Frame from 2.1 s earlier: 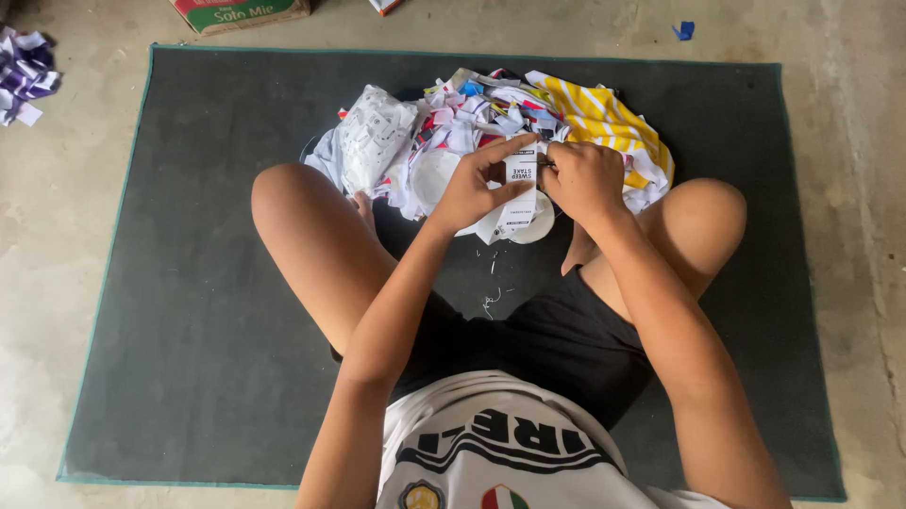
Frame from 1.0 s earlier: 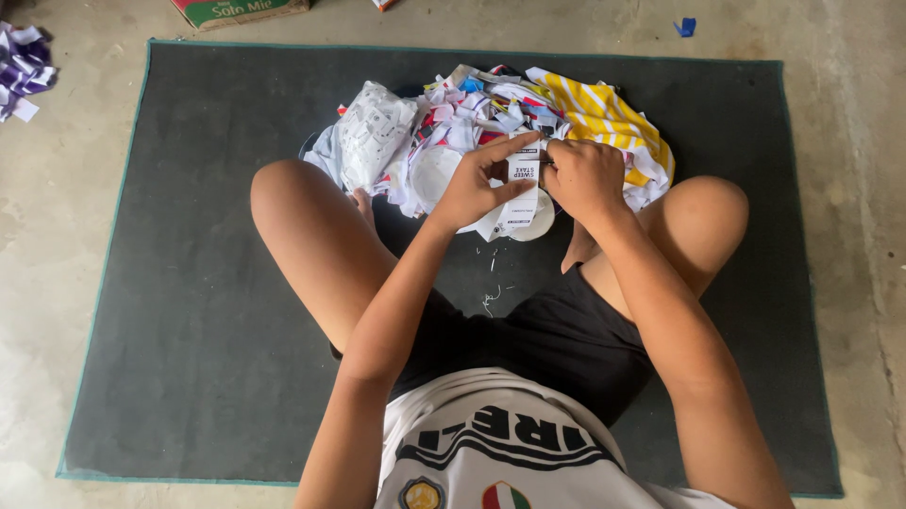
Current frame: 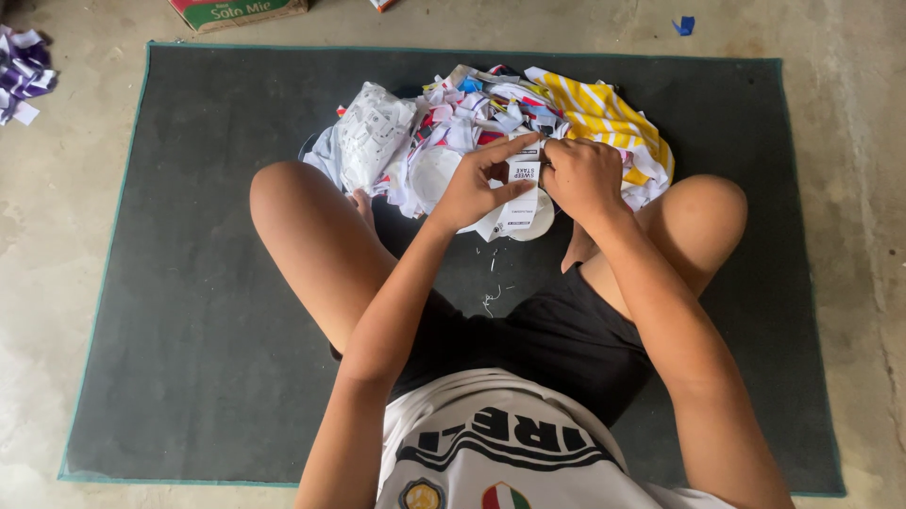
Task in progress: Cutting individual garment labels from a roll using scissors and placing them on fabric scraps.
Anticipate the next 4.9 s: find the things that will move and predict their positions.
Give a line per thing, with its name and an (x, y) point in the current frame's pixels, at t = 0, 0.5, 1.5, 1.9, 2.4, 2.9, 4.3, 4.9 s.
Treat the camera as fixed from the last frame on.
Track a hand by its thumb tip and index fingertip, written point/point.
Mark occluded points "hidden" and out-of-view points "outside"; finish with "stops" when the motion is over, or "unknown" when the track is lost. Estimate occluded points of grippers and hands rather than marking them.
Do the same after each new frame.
small scissors with red and green handles: (545, 160) (544, 161) (577, 146) (653, 77) (683, 68) (642, 106) (616, 114) (654, 82)
white printed label strip: (522, 181) (524, 181) (540, 153) (587, 121) (585, 121) (567, 137) (566, 155) (583, 145)
cut white garment label: hidden hidden (529, 217) (525, 265) (477, 238) hidden hidden hidden
left hand: (531, 185)/(537, 132) (532, 187)/(539, 135) (540, 208)/(553, 157) (545, 261)/(576, 232) (495, 214)/(499, 204) (469, 172)/(466, 170) (567, 196)/(582, 180) (557, 237)/(583, 201)
right hand: (554, 161)/(557, 166) (554, 161)/(557, 170) (574, 117)/(535, 111) (639, 64)/(607, 67) (676, 53)/(635, 52) (617, 92)/(598, 93) (613, 95)/(575, 94) (644, 65)/(610, 66)

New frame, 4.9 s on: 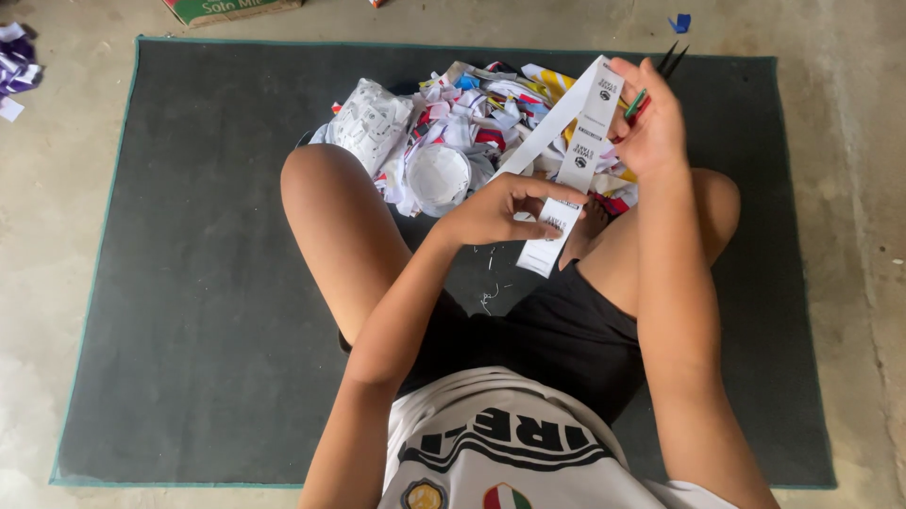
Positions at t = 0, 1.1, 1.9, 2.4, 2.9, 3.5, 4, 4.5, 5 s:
small scissors with red and green handles: (654, 81) (564, 135) (564, 140) (557, 154) (556, 156) (554, 156) (553, 156) (552, 157) (559, 143)
white printed label strip: (583, 144) (510, 164) (518, 171) (525, 180) (528, 181) (527, 180) (527, 180) (530, 181) (518, 169)
left hand: (558, 237)/(585, 200) (524, 163)/(522, 108) (531, 171)/(535, 116) (538, 181)/(546, 125) (538, 183)/(548, 127) (539, 184)/(549, 128) (539, 185)/(550, 128) (541, 184)/(552, 131) (528, 169)/(531, 113)
right hand: (644, 64)/(610, 64) (557, 146)/(576, 142) (572, 140)/(593, 159) (562, 144)/(577, 168) (560, 143)/(575, 171) (562, 147)/(574, 168) (563, 151)/(573, 167) (558, 147)/(569, 164) (552, 145)/(568, 151)

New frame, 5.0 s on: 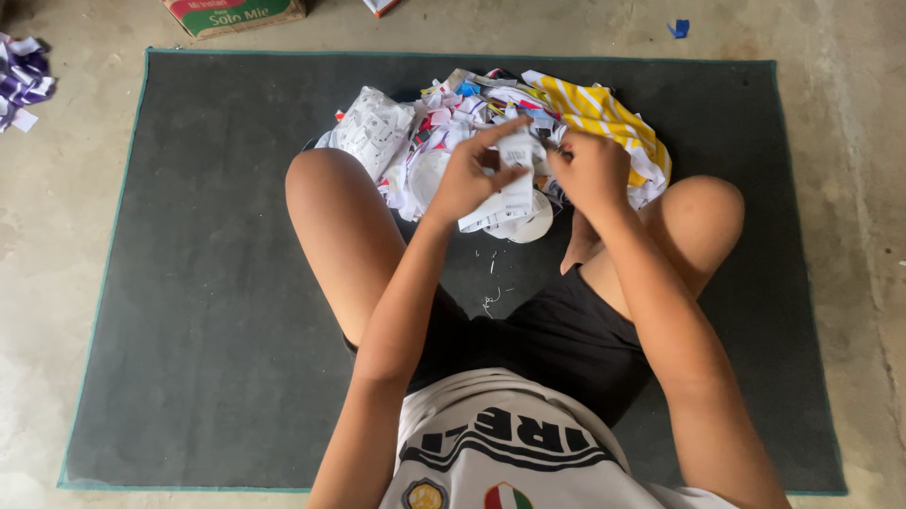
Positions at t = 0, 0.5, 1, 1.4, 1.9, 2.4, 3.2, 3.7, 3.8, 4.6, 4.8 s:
small scissors with red and green handles: (556, 147) (611, 104) (739, 79) (681, 95) (633, 107) (601, 116) (581, 125) (571, 107) (578, 104) (574, 123) (564, 127)
white printed label strip: (515, 173) (570, 161) (616, 142) (615, 165) (592, 165) (559, 173) (546, 180) (502, 167) (491, 167) (526, 175) (512, 170)
cut white garment label: hidden (542, 243) (492, 239) hidden hidden hidden hidden hidden hidden hidden hidden
left hand: (525, 172)/(527, 117) (561, 229)/(583, 200) (507, 222)/(524, 198) (455, 188)/(452, 172) (484, 148)/(468, 126) (556, 201)/(559, 153) (545, 200)/(544, 186) (512, 168)/(512, 123) (513, 149)/(508, 93) (530, 184)/(526, 123) (520, 171)/(514, 115)
right hand: (549, 148)/(566, 155) (579, 119)/(558, 109) (699, 70)/(675, 70) (643, 94)/(640, 93) (593, 114)/(588, 108) (565, 135)/(549, 122) (549, 139)/(532, 128) (548, 125)/(542, 94) (550, 123)/(549, 89) (547, 131)/(548, 122) (544, 130)/(542, 134)

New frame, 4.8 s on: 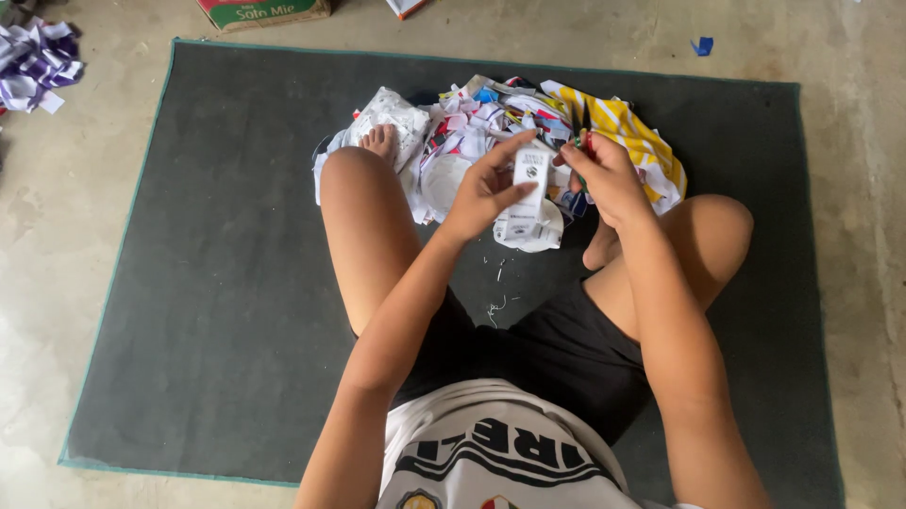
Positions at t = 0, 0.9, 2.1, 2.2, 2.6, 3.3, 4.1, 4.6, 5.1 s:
small scissors with red and green handles: (582, 143) (616, 159) (565, 155) (563, 156) (564, 164) stops
white printed label strip: (528, 184) (575, 165) (520, 175) (521, 174) (529, 186) stops
left hand: (536, 185)/(534, 129) (582, 168)/(568, 102) (528, 173)/(523, 126) (529, 173)/(525, 128) (538, 180)/(538, 134) (539, 185)/(543, 138) stops
right hand: (562, 144)/(560, 148) (587, 161)/(598, 162) (555, 167)/(574, 170) (555, 165)/(573, 171) (561, 166)/(576, 177) stops

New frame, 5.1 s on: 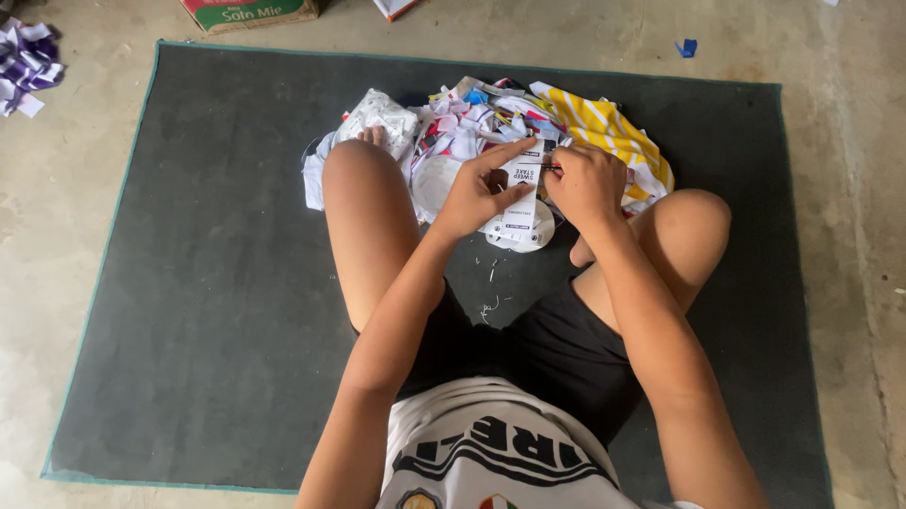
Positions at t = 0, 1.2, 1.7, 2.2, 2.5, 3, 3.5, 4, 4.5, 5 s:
small scissors with red and green handles: (552, 170) (549, 168) (549, 166) (548, 166) (546, 167) (547, 168) (546, 169) (581, 160) (714, 108) (586, 152)
white printed label strip: (521, 189) (520, 189) (520, 188) (521, 189) (521, 189) (522, 190) (521, 190) (522, 184) (601, 141) (541, 203)
cut white garment label: hidden hidden hidden hidden hidden hidden hidden hidden (532, 251) (533, 231)
left hand: (527, 187)/(533, 140) (527, 187)/(531, 139) (528, 187)/(532, 140) (527, 187)/(531, 137) (527, 187)/(532, 136) (529, 189)/(533, 139) (529, 190)/(534, 139) (530, 189)/(532, 140) (553, 234)/(574, 202) (544, 213)/(552, 170)
right hand: (552, 166)/(565, 177) (552, 165)/(560, 174) (555, 167)/(564, 177) (555, 169)/(564, 177) (556, 170)/(563, 178) (554, 169)/(562, 177) (551, 168)/(559, 175) (561, 152)/(548, 127) (690, 88)/(659, 78) (559, 159)/(543, 148)

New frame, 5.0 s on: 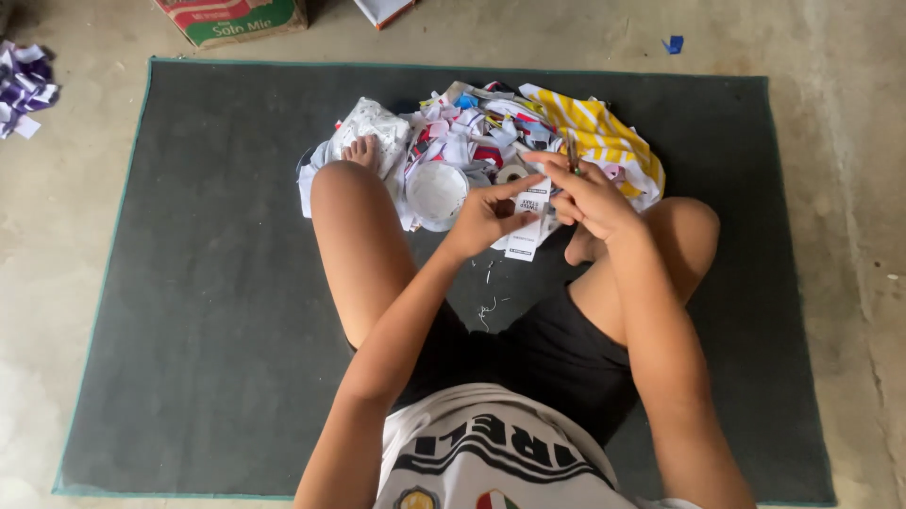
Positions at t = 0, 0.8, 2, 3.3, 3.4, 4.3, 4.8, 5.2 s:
small scissors with red and green handles: (573, 158) (678, 135) (621, 141) (560, 164) (556, 168) (546, 180) stops
white printed label strip: (531, 209) (590, 167) (562, 185) (501, 179) (502, 181) (516, 202) stops
cut white garment label: (524, 238) (497, 252) hidden hidden hidden hidden hidden hidden
left hand: (534, 219)/(540, 177) (511, 229)/(519, 200) (547, 205)/(548, 165) (509, 183)/(495, 134) (512, 184)/(501, 136) (526, 202)/(529, 158) stops
right hand: (547, 166)/(531, 155) (627, 140)/(619, 126) (580, 156)/(565, 142) (547, 178)/(555, 172) (550, 182)/(563, 182) (541, 182)/(554, 189) stops

